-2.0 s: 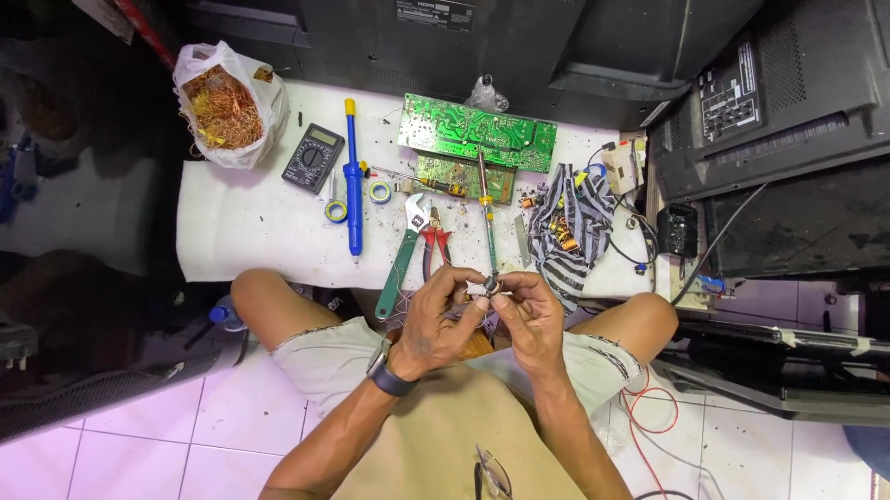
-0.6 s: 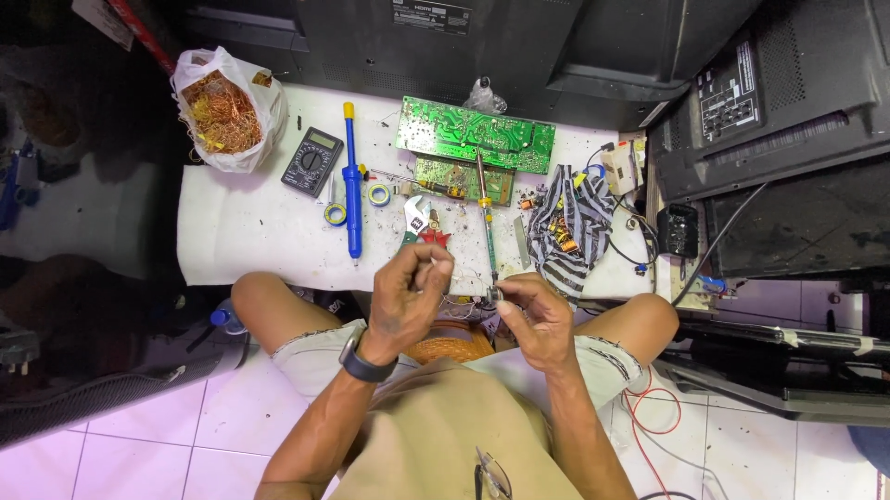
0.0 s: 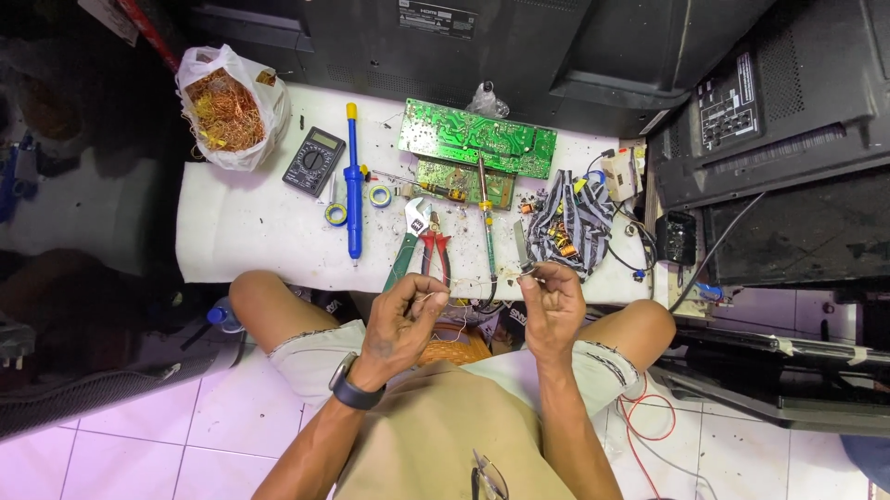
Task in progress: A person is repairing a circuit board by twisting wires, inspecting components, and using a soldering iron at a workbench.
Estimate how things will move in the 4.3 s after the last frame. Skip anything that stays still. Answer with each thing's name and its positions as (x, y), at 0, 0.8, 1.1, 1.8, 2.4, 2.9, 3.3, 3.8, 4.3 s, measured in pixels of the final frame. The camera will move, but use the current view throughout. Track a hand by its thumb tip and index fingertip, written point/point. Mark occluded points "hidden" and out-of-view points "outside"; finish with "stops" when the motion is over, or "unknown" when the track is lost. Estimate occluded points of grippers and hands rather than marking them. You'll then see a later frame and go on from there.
thin copper wire: (462, 311) (439, 316) (438, 319) (465, 317) (461, 323) (454, 326) stops
small black coil core: (531, 274) (531, 279) (563, 276) (544, 299) (523, 318) hidden hidden hidden hidden
left hand: (440, 297)/(444, 293) (401, 269)/(408, 263) (374, 281)/(381, 280) (430, 312)/(432, 308) (441, 335)/(442, 330) (442, 341)/(443, 337) (443, 352)/(445, 348) (484, 359)/(485, 354) (480, 419)/(477, 406)
right hand: (528, 277)/(541, 266) (542, 285)/(528, 273) (585, 277)/(570, 272) (554, 300)/(539, 291) (533, 314)/(525, 314) (501, 331)/(500, 323) (504, 324)/(512, 313) (515, 339)/(492, 322) (540, 326)/(523, 315)

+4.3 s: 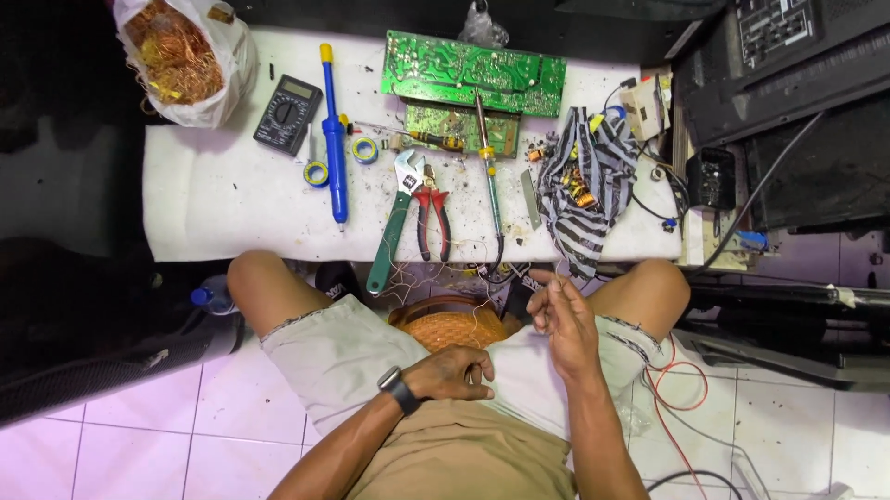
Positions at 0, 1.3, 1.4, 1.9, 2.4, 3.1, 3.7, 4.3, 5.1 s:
thin copper wire: (452, 289) (447, 278) (448, 279) (449, 287) (437, 296) (425, 306) (426, 315) (450, 346) (442, 323)
left hand: (490, 395)/(487, 380) (465, 301)/(482, 300) (432, 290)/(458, 296) (466, 335)/(481, 340) (437, 330)/(456, 334) (416, 326)/(434, 324) (412, 310)/(435, 292) (448, 357)/(435, 373) (448, 371)/(441, 336)
right hand: (555, 284)/(535, 273) (473, 322)/(468, 335) (472, 322)/(464, 339) (480, 324)/(479, 316) (455, 347)/(465, 348) (439, 395)/(416, 360) (434, 390)/(443, 376) (458, 369)/(461, 351) (464, 350)/(467, 347)

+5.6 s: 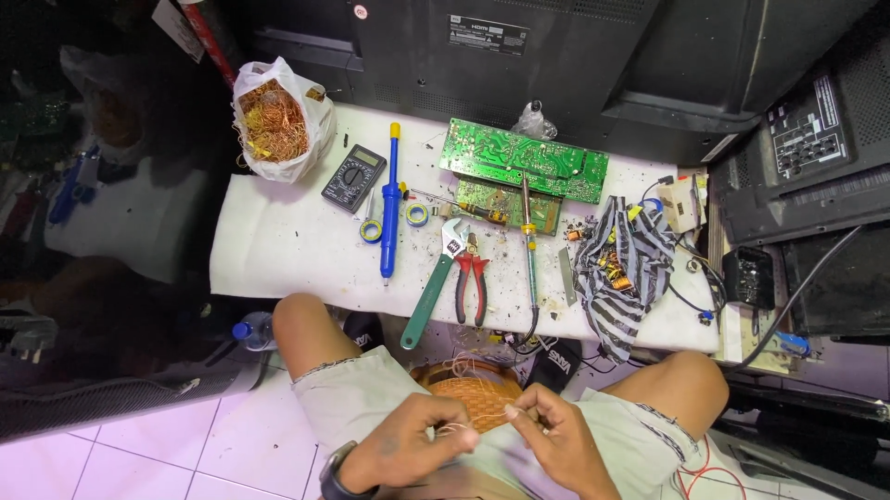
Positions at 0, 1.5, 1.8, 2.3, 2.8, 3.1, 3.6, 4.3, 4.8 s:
thin copper wire: (466, 421) (487, 413) (468, 382) (523, 410) (446, 329) (485, 373) (455, 315) (447, 365) (489, 341)
left hand: (480, 433)/(452, 449) (504, 448)/(477, 440) (442, 382)/(484, 379) (530, 473)/(487, 471) (421, 309)/(452, 308) (502, 378)/(487, 392) (403, 313)/(455, 291) (399, 340)/(446, 365) (445, 323)/(501, 324)
right hand: (508, 411)/(517, 423) (518, 410)/(534, 431) (485, 433)/(491, 464) (560, 352)/(549, 369) (511, 373)/(498, 387) (513, 358)/(506, 372) (477, 395)/(472, 378) (555, 353)/(547, 354) (508, 389)/(504, 398)

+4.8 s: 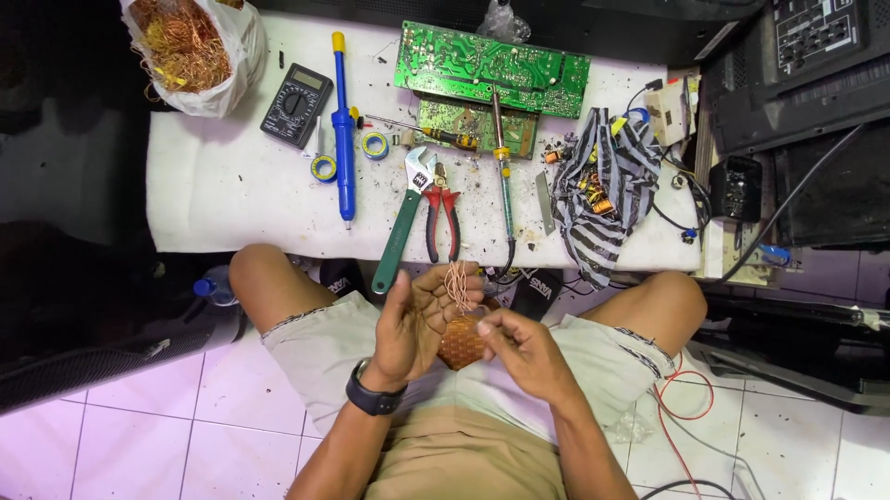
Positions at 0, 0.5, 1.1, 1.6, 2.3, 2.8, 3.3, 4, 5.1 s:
thin copper wire: (458, 285) (478, 306) (460, 323) (471, 291) (468, 300) (466, 362) (450, 290) (475, 302) (447, 310)
left hand: (405, 271)/(469, 266) (472, 318)/(495, 301) (425, 303)/(476, 329) (458, 321)/(477, 274) (474, 338)/(471, 295) (481, 374)/(459, 382) (384, 276)/(457, 268) (428, 308)/(488, 288) (427, 280)/(436, 300)
right hand: (481, 332)/(478, 341) (492, 311)/(485, 303) (491, 323)/(490, 313) (470, 349)/(477, 338) (490, 345)/(493, 330) (488, 335)/(492, 334) (480, 351)/(481, 344) (478, 336)/(473, 322) (493, 326)/(491, 315)

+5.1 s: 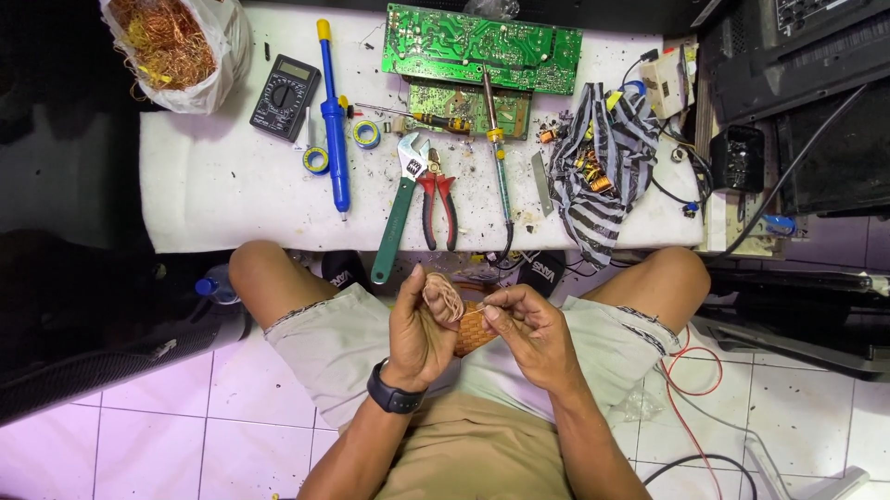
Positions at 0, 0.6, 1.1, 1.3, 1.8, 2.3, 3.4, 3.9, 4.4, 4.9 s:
thin copper wire: (444, 297) (451, 295) (433, 290) (430, 283) (459, 286) (471, 283) (443, 277) (470, 289) (444, 291) (443, 283)
left hand: (422, 268)/(432, 287) (431, 289)/(443, 293) (400, 269)/(418, 280) (399, 265)/(414, 271) (436, 285)/(456, 274) (473, 293)/(485, 288) (390, 277)/(440, 254) (461, 300)/(475, 310) (462, 294)/(453, 284) (461, 280)/(454, 281)
right hand: (491, 311)/(489, 300) (500, 291)/(502, 265) (492, 289)/(490, 277) (486, 294)/(484, 269) (487, 325)/(463, 248) (485, 285)/(491, 241) (521, 281)/(494, 284) (500, 282)/(471, 286) (493, 286)/(473, 287) (532, 201)/(537, 192)

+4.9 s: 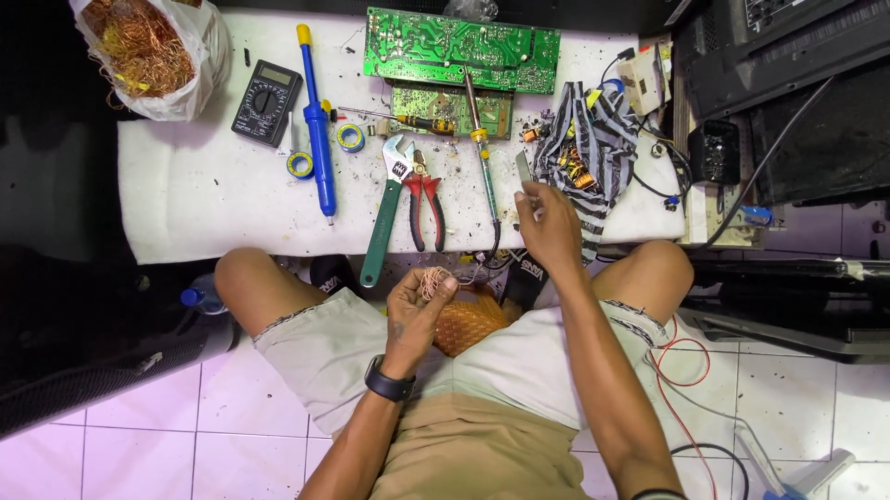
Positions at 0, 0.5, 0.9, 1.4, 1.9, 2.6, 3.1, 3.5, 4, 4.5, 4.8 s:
thin copper wire: (434, 282) (425, 282) (423, 282) (431, 287) (417, 291) (419, 306) stops
flat metal cutter blade: (524, 171) (517, 175) (552, 168) (475, 272) (470, 288) (469, 295) (470, 300) (474, 287) (460, 294) (468, 281) (449, 295)
left hand: (452, 278)/(445, 280) (449, 277)/(435, 282) (448, 279)/(424, 285) (452, 285)/(433, 290) (441, 292)/(421, 294) (447, 310)/(425, 312) stops
right hand: (520, 198)/(525, 189) (519, 190)/(527, 173) (563, 178)/(565, 173) (486, 289)/(472, 267) (487, 302)/(465, 278) (484, 301)/(469, 285) (485, 312)/(466, 289) (494, 301)/(479, 282) (474, 313)/(462, 288) (490, 296)/(476, 278) (466, 314)/(452, 295)

